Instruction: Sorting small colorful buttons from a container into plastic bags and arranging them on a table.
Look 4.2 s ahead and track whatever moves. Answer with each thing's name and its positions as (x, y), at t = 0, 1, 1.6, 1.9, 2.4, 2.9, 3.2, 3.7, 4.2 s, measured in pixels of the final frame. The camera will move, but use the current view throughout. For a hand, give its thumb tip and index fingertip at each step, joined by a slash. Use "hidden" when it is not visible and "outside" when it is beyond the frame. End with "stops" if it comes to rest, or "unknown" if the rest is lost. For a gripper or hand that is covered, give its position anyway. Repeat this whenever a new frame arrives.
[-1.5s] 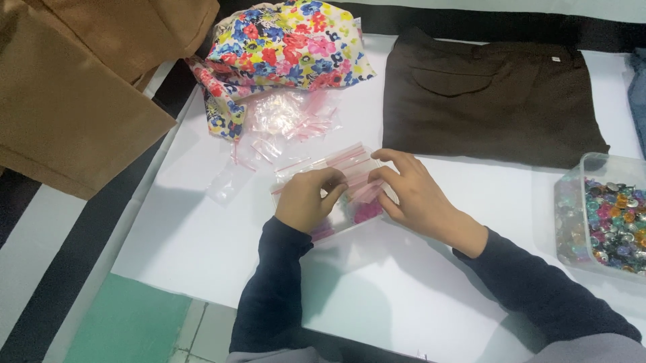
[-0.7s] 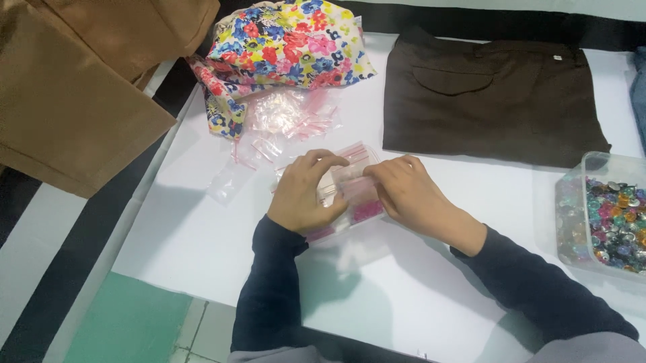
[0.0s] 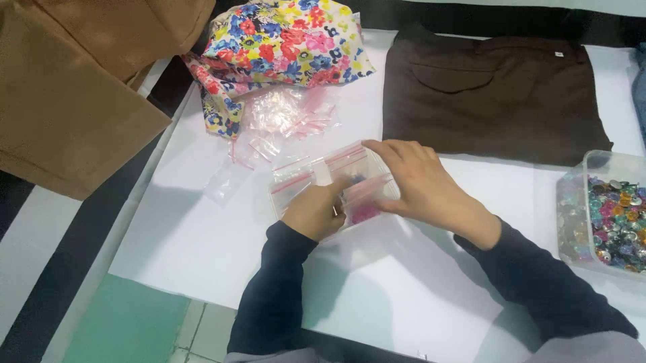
left hand: (342, 218)/(353, 183) (342, 222)/(345, 171) (359, 217)/(341, 176) (358, 215)/(344, 177) (355, 225)/(351, 197) (362, 214)/(352, 175) (333, 188)/(334, 157) (339, 177)/(337, 173) (334, 173)/(332, 172)
right hand: (380, 205)/(368, 144) (383, 207)/(366, 142) (341, 225)/(361, 231) (334, 234)/(367, 233) (335, 225)/(365, 235) (334, 231)/(366, 236) (350, 225)/(371, 220) (362, 166)/(359, 161) (379, 191)/(361, 169)

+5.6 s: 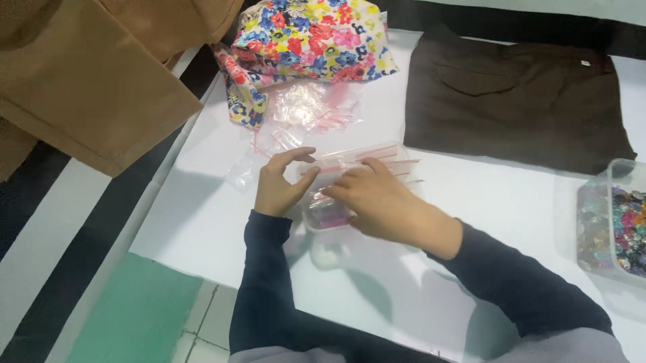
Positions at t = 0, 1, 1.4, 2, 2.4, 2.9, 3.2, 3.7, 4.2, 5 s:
clear plastic box of zip bags: (356, 192) (355, 189) (356, 188) (356, 190) (354, 189) (362, 197) (352, 196) (283, 203) (273, 198) (270, 191)
left hand: (322, 169)/(314, 150) (314, 177)/(318, 162) (315, 176)/(316, 163) (314, 180)/(317, 167) (314, 187)/(319, 163) (281, 192)/(284, 161) (339, 242)/(303, 203) (293, 250)/(252, 241) (296, 245)/(255, 236) (379, 244)/(362, 211)
right hand: (352, 221)/(327, 195) (338, 221)/(323, 196) (338, 213)/(322, 200) (353, 226)/(335, 207) (343, 218)/(332, 198) (457, 155)/(430, 150) (431, 169)/(389, 162) (338, 153)/(301, 163) (325, 152)/(292, 156) (381, 227)/(382, 199)

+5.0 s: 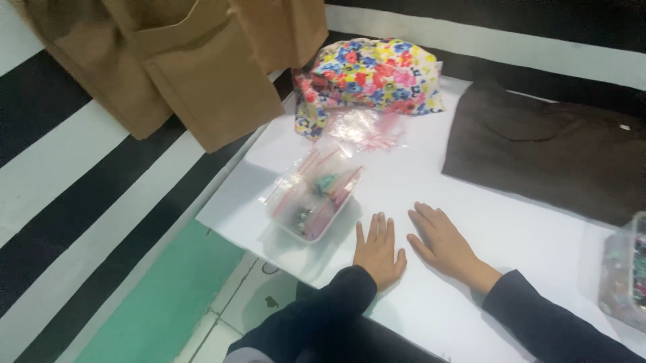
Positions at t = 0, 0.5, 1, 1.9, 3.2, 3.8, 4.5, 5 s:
small orange button: hidden hidden hidden hidden hidden outside outside (546, 245)
left hand: (402, 251)/(390, 222) (514, 276)/(513, 241) outside (641, 302)/outside outside outside outside (529, 244)/(534, 239)
right hand: (406, 237)/(410, 214) (536, 284)/(544, 264) outside outside outside outside outside (555, 261)/(550, 243)

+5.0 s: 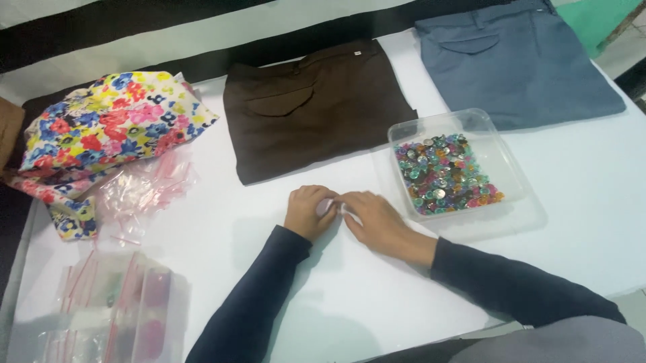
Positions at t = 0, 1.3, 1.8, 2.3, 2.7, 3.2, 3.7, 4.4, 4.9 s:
small orange button: hidden hidden hidden hidden (465, 152) (461, 154) (457, 153) (364, 177) (349, 183)
left hand: (336, 204)/(336, 196) (344, 201)/(343, 192) (447, 201)/(443, 171) (440, 188)/(437, 171) (442, 170)/(446, 152) (460, 157)/(452, 152) (455, 156)/(453, 151) (366, 179)/(362, 176) (326, 198)/(323, 190)
right hand: (346, 216)/(338, 201) (355, 231)/(348, 216) (464, 198)/(452, 166) (462, 185)/(453, 170) (464, 160)/(456, 147) (459, 165)/(446, 150) (461, 156)/(446, 145) (381, 185)/(372, 166) (331, 200)/(331, 184)

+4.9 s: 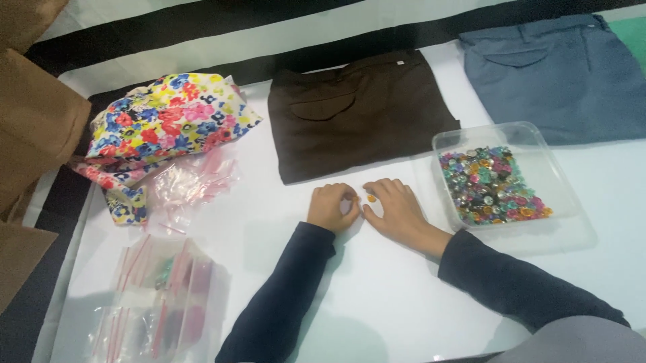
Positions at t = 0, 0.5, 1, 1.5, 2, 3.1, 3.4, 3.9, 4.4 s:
small orange button: (371, 199) (371, 196) (371, 195) (357, 198) stops
small orange button: (382, 191) (368, 195) (356, 199) (350, 201) stops
left hand: (357, 204)/(355, 196) (356, 205)/(355, 195) (357, 207)/(358, 194) (366, 213)/(365, 192) (485, 197)/(480, 148) (473, 174)/(473, 148) (475, 170)/(479, 152) (477, 169)/(480, 158) (478, 157)/(479, 153)
right hand: (364, 206)/(365, 190) (371, 202)/(366, 194) (372, 202)/(368, 191) (379, 217)/(377, 192) (483, 169)/(480, 143) (490, 163)/(480, 151) (503, 160)/(484, 145) (505, 157)/(484, 143) (503, 154)/(486, 143)

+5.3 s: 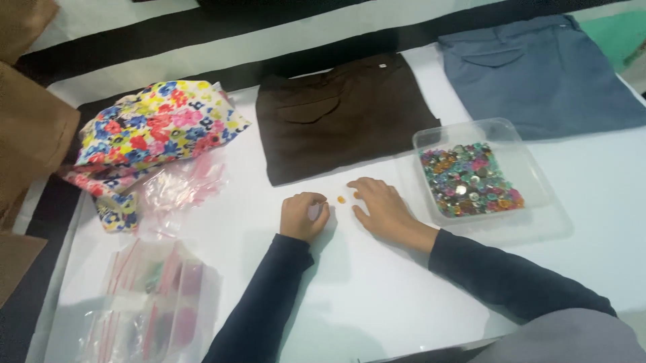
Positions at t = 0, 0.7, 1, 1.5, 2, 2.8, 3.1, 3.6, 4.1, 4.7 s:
left hand: (327, 204)/(324, 200) (322, 209)/(321, 201) (324, 210)/(320, 197) (321, 210)/(321, 199) (336, 209)/(334, 197) (457, 210)/(448, 169) (444, 193)/(444, 177) (448, 175)/(451, 155) (452, 177)/(459, 148) (443, 186)/(439, 169)
right hand: (356, 207)/(349, 185) (348, 203)/(345, 198) (331, 209)/(334, 199) (331, 208)/(331, 200) (382, 194)/(380, 173) (472, 209)/(458, 170) (474, 194)/(459, 166) (476, 170)/(464, 163) (482, 172)/(472, 155) (469, 175)/(465, 154)

